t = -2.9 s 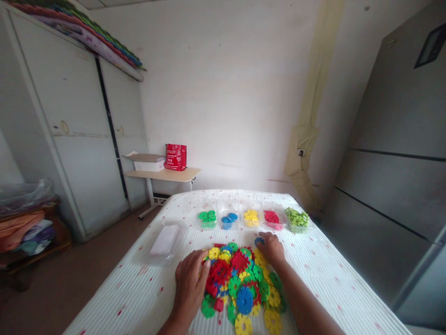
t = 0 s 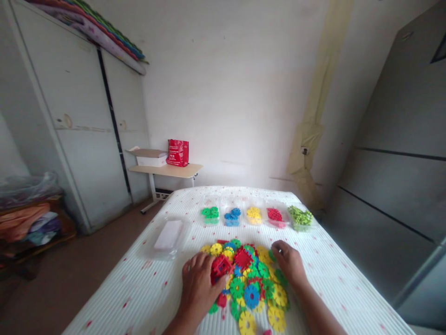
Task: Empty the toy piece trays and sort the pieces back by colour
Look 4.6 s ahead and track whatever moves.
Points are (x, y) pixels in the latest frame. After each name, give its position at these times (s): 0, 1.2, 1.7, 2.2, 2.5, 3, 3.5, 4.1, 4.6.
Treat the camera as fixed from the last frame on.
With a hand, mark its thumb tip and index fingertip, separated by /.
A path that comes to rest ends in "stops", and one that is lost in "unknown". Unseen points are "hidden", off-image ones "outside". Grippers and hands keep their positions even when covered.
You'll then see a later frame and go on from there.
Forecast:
red square toy piece: (221, 267) (250, 270) (265, 236) (275, 215) hidden hidden hidden hidden hidden
left hand: (221, 275)/(216, 260) (222, 282)/(224, 260) (215, 275)/(219, 258) (214, 272)/(219, 259) (216, 272)/(221, 265) (229, 270)/(238, 263) (217, 239)/(223, 236) (223, 239)/(224, 241) (243, 265)/(246, 265)
right hand: (274, 248)/(273, 253) (260, 268)/(258, 270) unknown

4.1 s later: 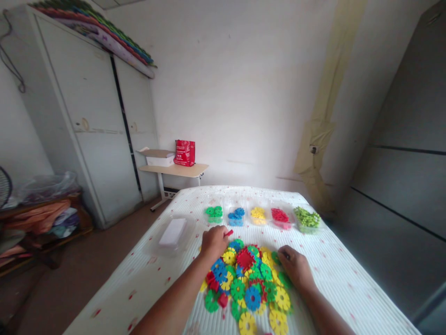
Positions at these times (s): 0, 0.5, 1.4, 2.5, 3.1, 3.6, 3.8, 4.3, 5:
red square toy piece: (245, 260) (251, 263) (245, 264) (280, 214) hidden hidden hidden hidden hidden
small red toy piece: (229, 234) (232, 241) (242, 259) hidden hidden hidden hidden hidden hidden
left hand: (226, 238)/(227, 240) (245, 265)/(248, 265) (242, 264)/(242, 258) (235, 261)/(240, 252) (224, 254)/(231, 253) (221, 253)/(225, 248) (226, 258)/(229, 250) (228, 254)/(232, 252) (228, 256)/(233, 257)
right hand: (280, 254)/(279, 259) (280, 254)/(279, 260) (258, 255)/(255, 256) (287, 207)/(284, 202) (294, 249)/(291, 252) (292, 253)/(289, 255) stops

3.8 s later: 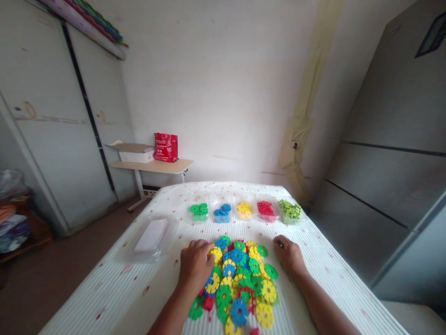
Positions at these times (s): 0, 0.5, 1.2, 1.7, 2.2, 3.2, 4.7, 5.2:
yellow snowflake disc: (216, 254) (220, 251) (220, 252) (221, 259) hidden hidden (234, 229) (244, 209)
left hand: (211, 257)/(215, 248) (214, 252)/(218, 250) (214, 255)/(219, 255) (214, 261)/(222, 265) (217, 261)/(225, 265) unknown

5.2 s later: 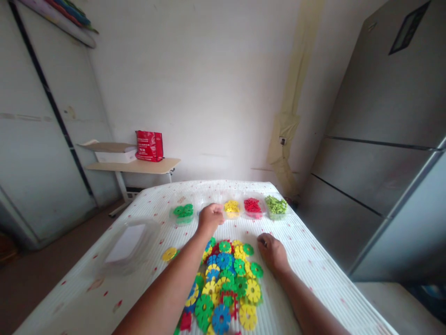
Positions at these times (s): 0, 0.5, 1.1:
left hand: (225, 208)/(223, 205) (167, 260)/(172, 256) (164, 267)/(171, 262)

